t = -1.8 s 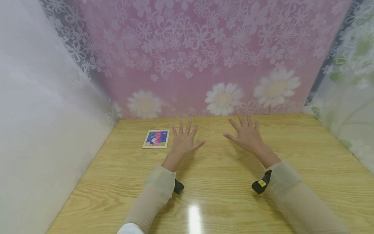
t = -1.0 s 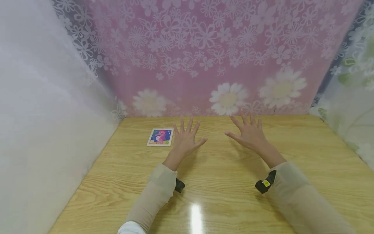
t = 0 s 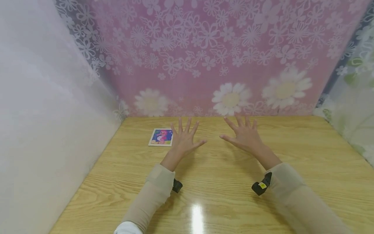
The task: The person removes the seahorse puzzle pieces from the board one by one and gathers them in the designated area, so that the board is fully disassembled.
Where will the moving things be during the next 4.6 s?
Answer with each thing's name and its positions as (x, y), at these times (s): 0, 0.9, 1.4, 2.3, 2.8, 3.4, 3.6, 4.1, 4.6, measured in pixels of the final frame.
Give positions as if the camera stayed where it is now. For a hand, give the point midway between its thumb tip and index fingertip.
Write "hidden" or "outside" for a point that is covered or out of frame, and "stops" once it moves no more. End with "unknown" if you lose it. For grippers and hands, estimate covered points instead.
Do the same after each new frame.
seahorse puzzle board with white frame: (161, 137) (161, 137) (161, 137) (161, 137) (162, 137) (166, 139) (167, 141) (170, 143) (172, 144)
left hand: (206, 131) (198, 131) (178, 134) (160, 137) (160, 138) (164, 141) (165, 142) (167, 145) unknown
right hand: (227, 127) (211, 130) unknown

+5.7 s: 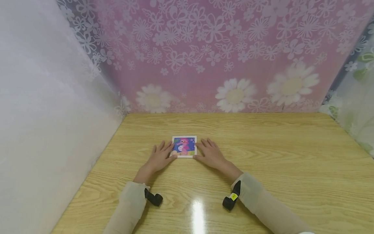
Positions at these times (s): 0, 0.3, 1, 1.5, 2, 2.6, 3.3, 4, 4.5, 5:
seahorse puzzle board with white frame: (184, 147) (186, 148) (192, 149) (195, 151) (200, 152) (204, 153) (210, 154) (215, 155) (219, 155) (222, 156)
left hand: (179, 149) (181, 150) (186, 152) unknown
right hand: (198, 150) (200, 151) (206, 153) (210, 154) (215, 155) unknown

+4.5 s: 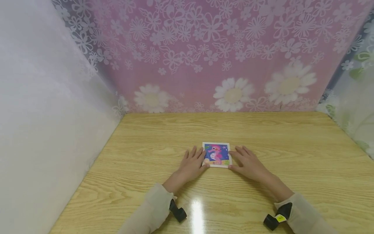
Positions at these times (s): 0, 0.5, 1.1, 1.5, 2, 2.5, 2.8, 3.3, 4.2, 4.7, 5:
seahorse puzzle board with white frame: (217, 155) (220, 156) (224, 157) (226, 157) (228, 158) stops

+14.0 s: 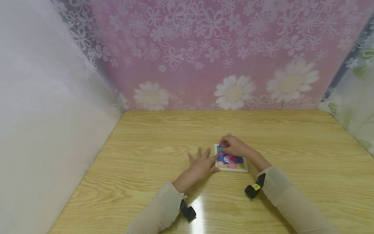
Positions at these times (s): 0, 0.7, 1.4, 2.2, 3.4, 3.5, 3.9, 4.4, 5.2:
blue and green puzzle piece: (221, 149) (221, 148) (221, 148) (225, 147) (257, 146) (258, 147) (260, 149) stops
right hand: (225, 148) (226, 147) (225, 146) (229, 143) (260, 142) (262, 143) stops

